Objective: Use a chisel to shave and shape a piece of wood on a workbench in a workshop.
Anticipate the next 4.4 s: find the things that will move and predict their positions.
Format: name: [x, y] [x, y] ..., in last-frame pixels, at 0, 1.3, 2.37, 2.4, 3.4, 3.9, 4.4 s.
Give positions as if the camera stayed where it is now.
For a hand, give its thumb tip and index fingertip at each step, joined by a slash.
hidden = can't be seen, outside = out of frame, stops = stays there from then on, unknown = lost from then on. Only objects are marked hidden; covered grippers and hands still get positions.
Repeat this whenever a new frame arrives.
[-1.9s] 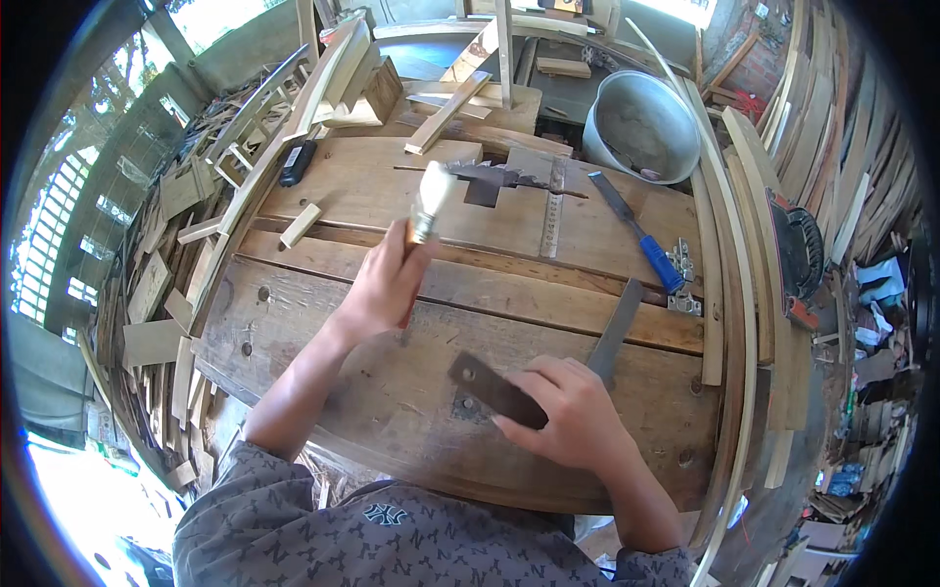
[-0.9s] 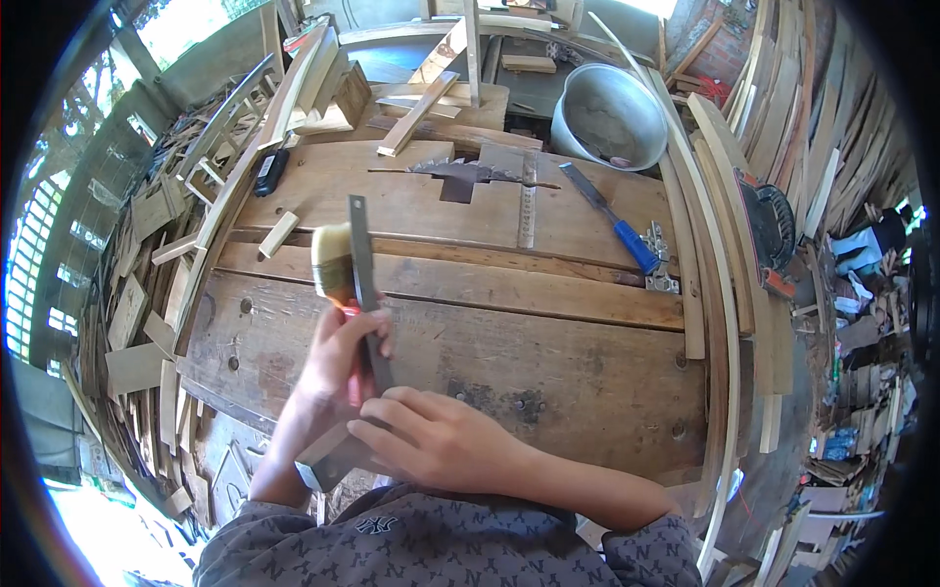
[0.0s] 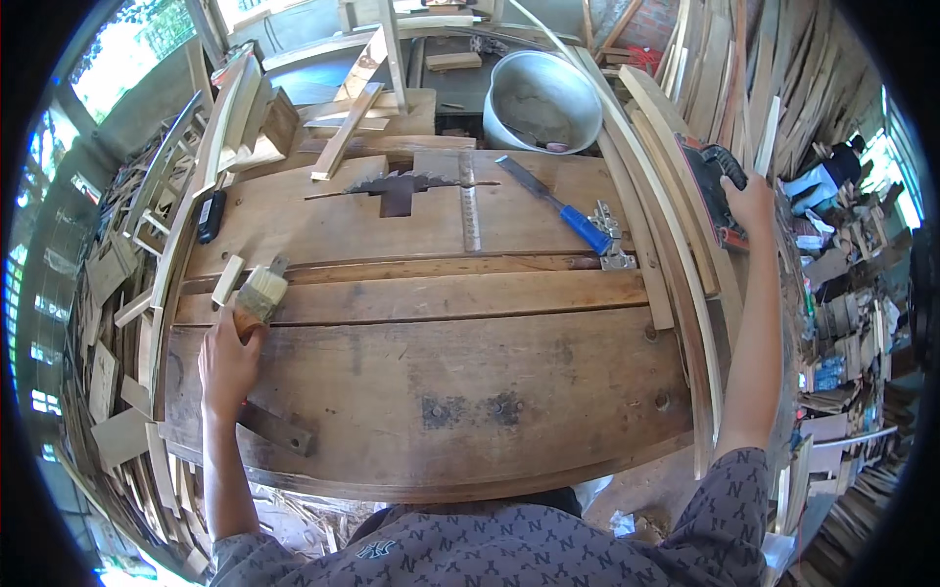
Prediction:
paintbrush and red-handled pliers: [250, 316] [240, 317] [230, 314] stops
try square with dark handle: [253, 417] [249, 417] [228, 410] stops
black and orange hand sander: [715, 191] [321, 352] [291, 330] stops
metal cabinet hinge: [611, 239] [611, 239] [611, 239] [611, 239] [604, 224] [632, 210] [462, 295]
left hand: [261, 326]/[242, 318] [252, 333]/[227, 307] [322, 371]/[274, 312] [336, 379]/[288, 317] [355, 378]/[337, 336] [451, 384]/[464, 340] [465, 343]/[473, 337]
right hand: [727, 176]/[739, 174] [368, 370]/[356, 310] [710, 203]/[732, 194] [710, 205]/[731, 196] [604, 228]/[621, 236] [629, 203]/[614, 199] [499, 310]/[481, 271]

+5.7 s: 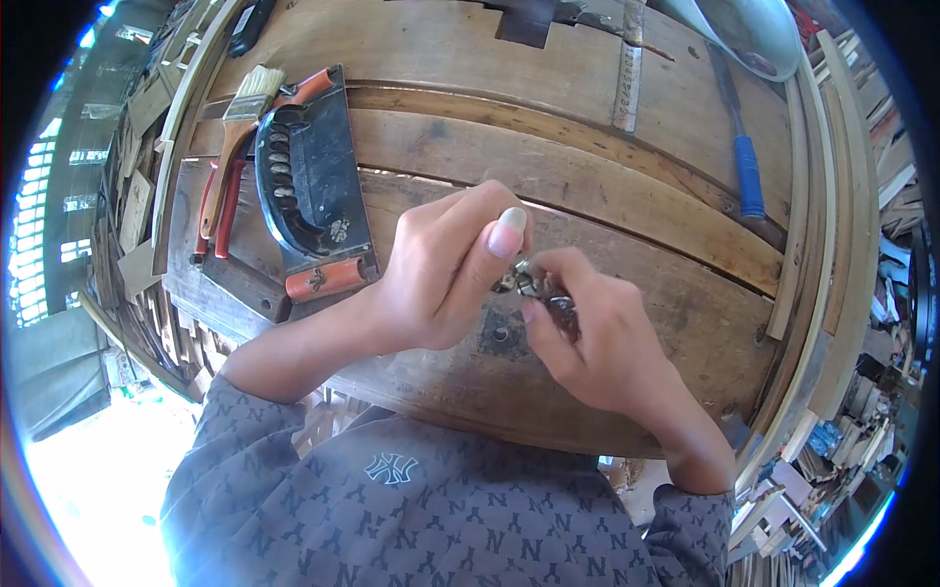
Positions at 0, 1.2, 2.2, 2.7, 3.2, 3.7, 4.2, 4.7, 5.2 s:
metal cabinet hinge: [532, 285] [496, 311] [499, 340] [503, 346] [506, 344] [568, 251] [547, 253] [544, 216] [547, 261]
left hand: [510, 225]/[520, 226] [503, 220]/[534, 282] [508, 184]/[614, 263] [531, 196]/[625, 273] [535, 200]/[623, 276] [526, 266]/[575, 180] [519, 250]/[559, 185] [513, 224]/[530, 167] [514, 249]/[544, 198]
right hand: [525, 306]/[540, 272] [487, 339]/[516, 319] [477, 369]/[500, 325] [481, 371]/[493, 324] [484, 375]/[491, 331] [623, 226]/[557, 247] [601, 237]/[548, 281] [566, 280]/[580, 183] [563, 290]/[579, 236]

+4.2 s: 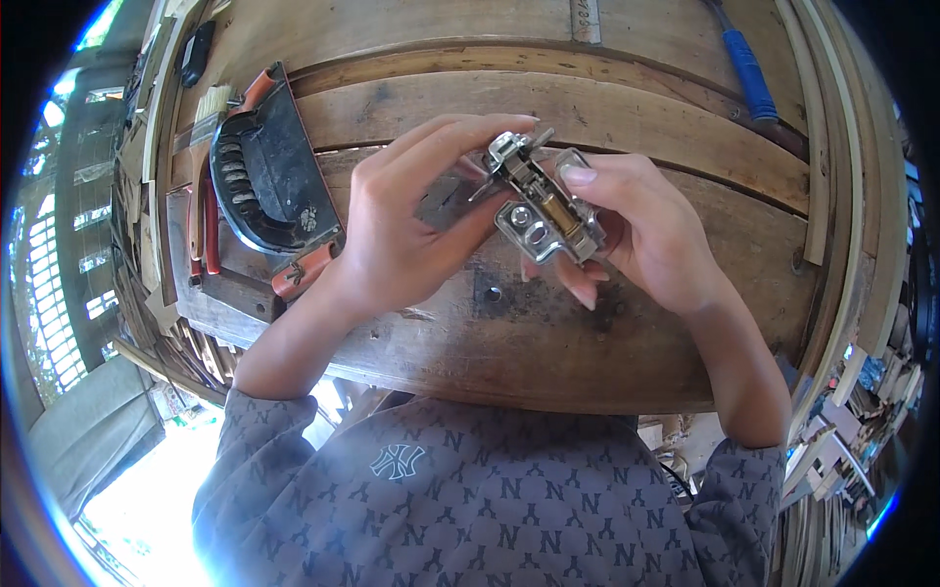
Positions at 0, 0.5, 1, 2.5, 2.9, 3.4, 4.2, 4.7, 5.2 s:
metal cabinet hinge: [539, 197] [519, 156] [530, 205] [535, 237] [539, 251] [541, 262] [589, 261] [559, 183] [562, 175]
left hand: [493, 197]/[518, 114] [480, 170]/[480, 103] [490, 197]/[508, 133] [494, 208]/[523, 144] [491, 215]/[526, 149] [494, 199]/[523, 148] [513, 242]/[545, 188] [536, 238]/[539, 183] [539, 245]/[530, 214]
right hand: [573, 161]/[525, 226] [546, 221]/[536, 104] [549, 233]/[546, 164] [544, 276]/[551, 196] [528, 299]/[552, 207] [522, 318]/[558, 216] [565, 281]/[604, 209] [618, 131]/[595, 166] [588, 165]/[583, 175]

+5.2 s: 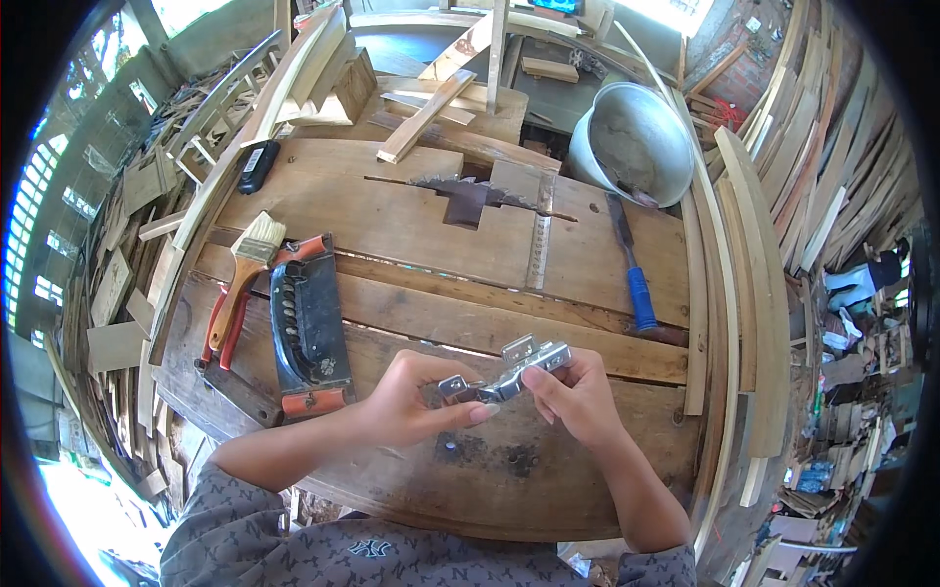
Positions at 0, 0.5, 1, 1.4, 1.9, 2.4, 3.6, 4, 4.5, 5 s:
metal cabinet hinge: [505, 376] [506, 365] [497, 358] [508, 363] [513, 365] [486, 368] [481, 389] [484, 385] [480, 394] [477, 390]
left hand: [487, 414]/[482, 397] [481, 386]/[484, 391] [463, 365]/[471, 390] [489, 426]/[483, 311] [477, 397]/[504, 349] [467, 361]/[490, 353] [481, 400]/[486, 395] [475, 385]/[486, 395] [475, 410]/[488, 418] [479, 401]/[478, 417]
right hand: [521, 371]/[517, 376] [526, 360]/[518, 361] [534, 354]/[522, 358] [549, 341]/[540, 365] [529, 355]/[525, 376] [523, 361]/[524, 350] [524, 353]/[504, 376] [528, 353]/[506, 378] [530, 353]/[515, 386] [514, 353]/[498, 383]

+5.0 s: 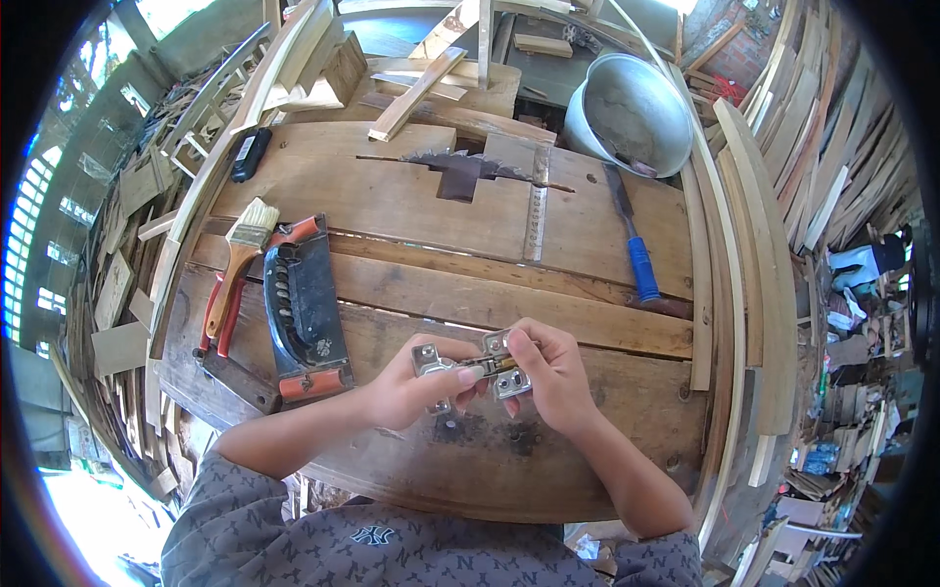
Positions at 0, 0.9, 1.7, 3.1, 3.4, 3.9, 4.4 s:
right hand: [513, 326]/[498, 359] [517, 324]/[500, 358] [521, 323]/[504, 357] [527, 313]/[509, 356] [524, 318]/[509, 359] [536, 317]/[513, 354] [538, 322]/[512, 357]

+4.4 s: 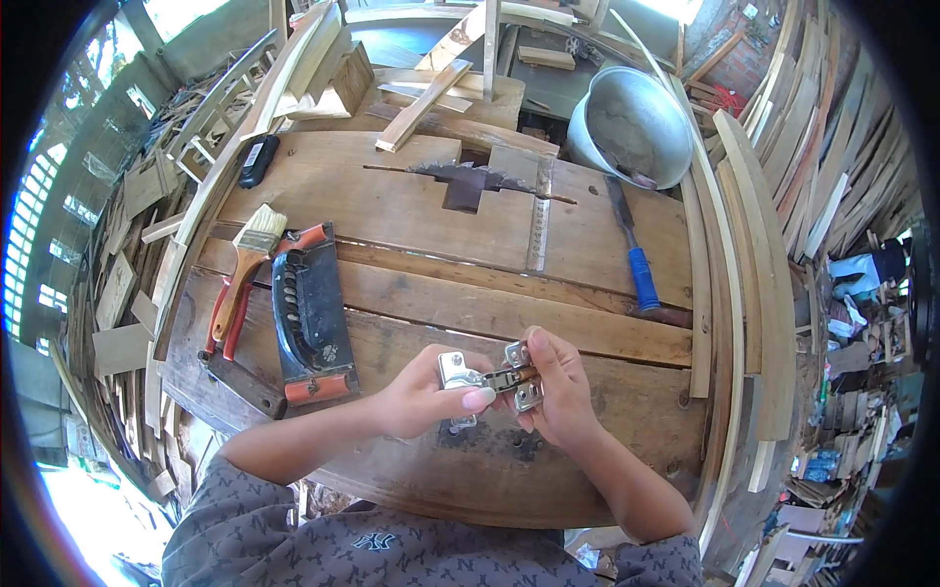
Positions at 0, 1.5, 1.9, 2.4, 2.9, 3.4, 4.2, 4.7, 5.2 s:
metal cabinet hinge: [495, 380] [494, 398] [514, 362] [533, 331] [667, 168] [617, 149] hidden hidden hidden
left hand: [486, 397]/[497, 403] [496, 432]/[485, 423] [487, 367]/[500, 346] [480, 358]/[495, 324] [479, 373]/[489, 343] [486, 390]/[495, 362] [480, 392]/[493, 371] [488, 395]/[501, 378] [489, 396]/[500, 378]
right hand: [540, 329]/[514, 364] [518, 339]/[497, 378] [536, 330]/[522, 348] [553, 321]/[536, 320] [687, 167]/[670, 167] [618, 142]/[615, 143] [644, 146]/[642, 134] [749, 261]/[781, 236] [762, 257]/[782, 242]

